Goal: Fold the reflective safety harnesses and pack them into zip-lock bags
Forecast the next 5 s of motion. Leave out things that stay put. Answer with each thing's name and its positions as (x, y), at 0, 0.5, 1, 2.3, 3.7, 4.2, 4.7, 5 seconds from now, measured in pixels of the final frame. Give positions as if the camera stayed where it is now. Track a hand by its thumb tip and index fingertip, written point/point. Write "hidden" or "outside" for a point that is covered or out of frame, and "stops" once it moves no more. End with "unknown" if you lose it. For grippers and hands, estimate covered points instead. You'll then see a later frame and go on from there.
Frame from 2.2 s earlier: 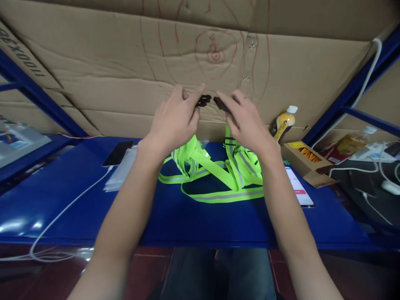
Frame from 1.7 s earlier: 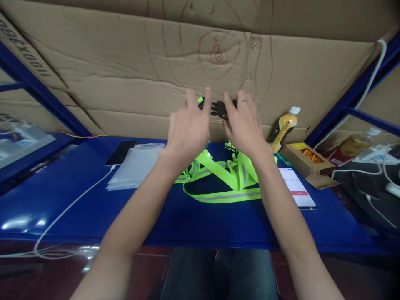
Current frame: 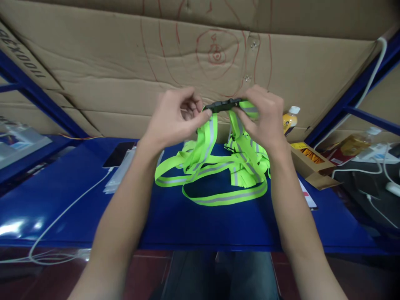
neon green reflective harness: (209, 154) (206, 149) (210, 151) (214, 149) (204, 147) (204, 141) (212, 138) (216, 135)
left hand: (211, 107)/(203, 112) (208, 112)/(203, 109) (212, 107)/(206, 125) (222, 105)/(215, 128) (213, 114)/(206, 125) (217, 135)/(213, 124) (215, 111)/(210, 128) (223, 145)/(221, 125)
right hand: (230, 108)/(231, 108) (216, 125)/(215, 102) (226, 120)/(218, 117) (230, 123)/(220, 118) (217, 122)/(209, 115) (210, 138)/(215, 123) (222, 123)/(212, 112) (221, 145)/(218, 122)

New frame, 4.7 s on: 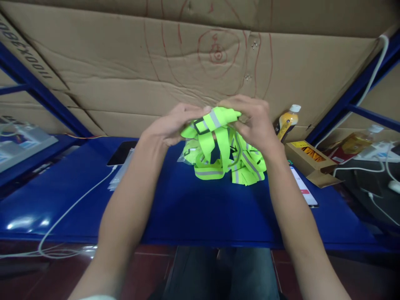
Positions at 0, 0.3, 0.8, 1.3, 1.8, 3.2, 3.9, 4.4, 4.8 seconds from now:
neon green reflective harness: (212, 136) (217, 133) (224, 119) (231, 119) (234, 123) (216, 129) (219, 125) (228, 155) (212, 169)
left hand: (215, 110)/(211, 126) (224, 143)/(221, 123) (210, 109)/(201, 116) (196, 123)/(190, 100) (215, 125)/(205, 122) (205, 107)/(217, 121) (220, 140)/(220, 112) (214, 144)/(224, 149) (218, 161)/(216, 162)
right hand: (222, 122)/(213, 110) (222, 143)/(219, 121) (230, 124)/(237, 114) (242, 118)/(251, 115) (241, 122)/(248, 118) (218, 138)/(220, 130) (221, 147)/(214, 112) (225, 171)/(225, 150) (221, 178)/(210, 156)

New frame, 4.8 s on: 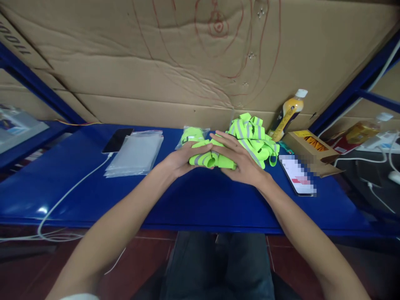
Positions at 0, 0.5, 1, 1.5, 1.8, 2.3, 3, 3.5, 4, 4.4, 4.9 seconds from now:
neon green reflective harness: (211, 156) (212, 152) (209, 154) (216, 160) (217, 158) (212, 159) (223, 159) (220, 162) (220, 162) (216, 161) (220, 158)
clear zip-lock bag: (136, 153) (136, 153) (136, 153) (136, 153) (136, 153) (136, 153) (136, 153) (136, 153) (136, 153) (136, 153) (150, 143)
left hand: (217, 148)/(215, 149) (226, 158)/(218, 144) (220, 156)/(211, 136) (227, 165)/(221, 150) (221, 146)/(222, 148) (226, 160)/(217, 158) (226, 174)/(223, 140) (228, 176)/(224, 137) (226, 175)/(225, 134) (197, 135)/(188, 111) (175, 143)/(150, 133)
right hand: (220, 166)/(209, 142) (208, 172)/(213, 135) (205, 177)/(208, 136) (215, 178)/(211, 148) (211, 173)/(215, 154) (211, 174)/(210, 144) (208, 172)/(217, 145) (209, 165)/(216, 153) (209, 169)/(215, 152) (211, 159)/(218, 149) (216, 157)/(223, 144)

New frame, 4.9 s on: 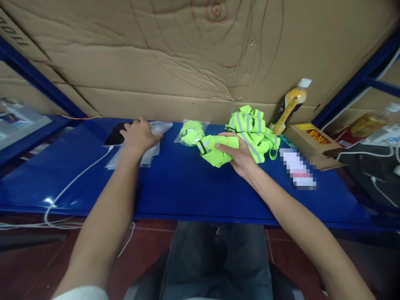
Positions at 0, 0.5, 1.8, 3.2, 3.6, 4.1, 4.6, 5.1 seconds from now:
neon green reflective harness: (218, 149) (222, 146) (222, 145) (216, 142) (191, 148) (208, 158) (200, 155) (212, 153)
clear zip-lock bag: (149, 136) (148, 131) (194, 147) (185, 144) (193, 150) (199, 156) (197, 150) (209, 150)
left hand: (174, 135)/(149, 126) (174, 128)/(147, 109) (212, 161)/(206, 133) (214, 158)/(209, 125) (218, 160)/(223, 132) (215, 169)/(210, 151) (213, 137)/(206, 130) (205, 126)/(205, 135)
right hand: (214, 148)/(221, 136) (218, 142)/(225, 132) (214, 151)/(218, 136) (215, 144)/(217, 132) (209, 157)/(210, 155) (202, 166)/(214, 163) (215, 137)/(214, 137) (230, 128)/(228, 131)

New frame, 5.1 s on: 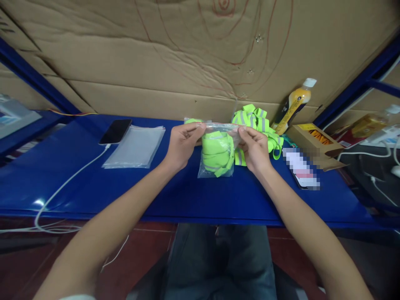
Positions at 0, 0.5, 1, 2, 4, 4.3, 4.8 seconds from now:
neon green reflective harness: (217, 152) (218, 154) (218, 158) (164, 117) hidden hidden hidden
clear zip-lock bag: (217, 150) (218, 151) (218, 155) (164, 115) hidden hidden hidden
neon green reflective harness: (251, 119) (251, 119) (251, 119) (251, 119) (232, 80) (238, 96) (236, 94)
left hand: (211, 125)/(210, 134) (212, 129)/(213, 130) (219, 136)/(216, 137) (169, 108)/(161, 108) (220, 89)/(222, 79) (245, 90)/(236, 77) (234, 98)/(228, 85)
right hand: (237, 127)/(233, 130) (235, 128)/(234, 129) (224, 135)/(227, 134) (237, 130)/(235, 130) (236, 92)/(256, 40) (242, 90)/(232, 75) (238, 109)/(237, 85)

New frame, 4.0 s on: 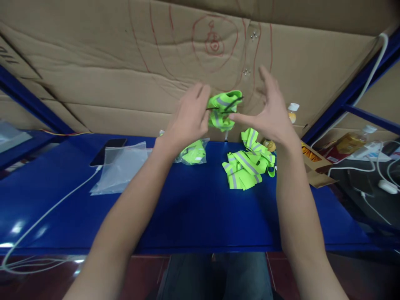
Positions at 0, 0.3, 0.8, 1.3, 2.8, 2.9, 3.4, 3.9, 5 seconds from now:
neon green reflective harness: (223, 109) (229, 124) (227, 122) (217, 127) (214, 126) (218, 132) (220, 139) (217, 151) (221, 152)
left hand: (212, 115)/(213, 108) (234, 121)/(226, 109) (225, 126)/(219, 114) (222, 108)/(209, 112) (223, 114)/(216, 111) (221, 117)/(219, 113) (229, 106)/(220, 106) (226, 128)/(227, 114) (153, 69)/(144, 73)
right hand: (226, 121)/(242, 78) (232, 119)/(223, 108) (229, 135)/(228, 113) (225, 125)/(219, 96) (217, 131)/(217, 99) (220, 128)/(221, 107) (231, 113)/(224, 90) (223, 116)/(226, 115) (348, 70)/(354, 78)

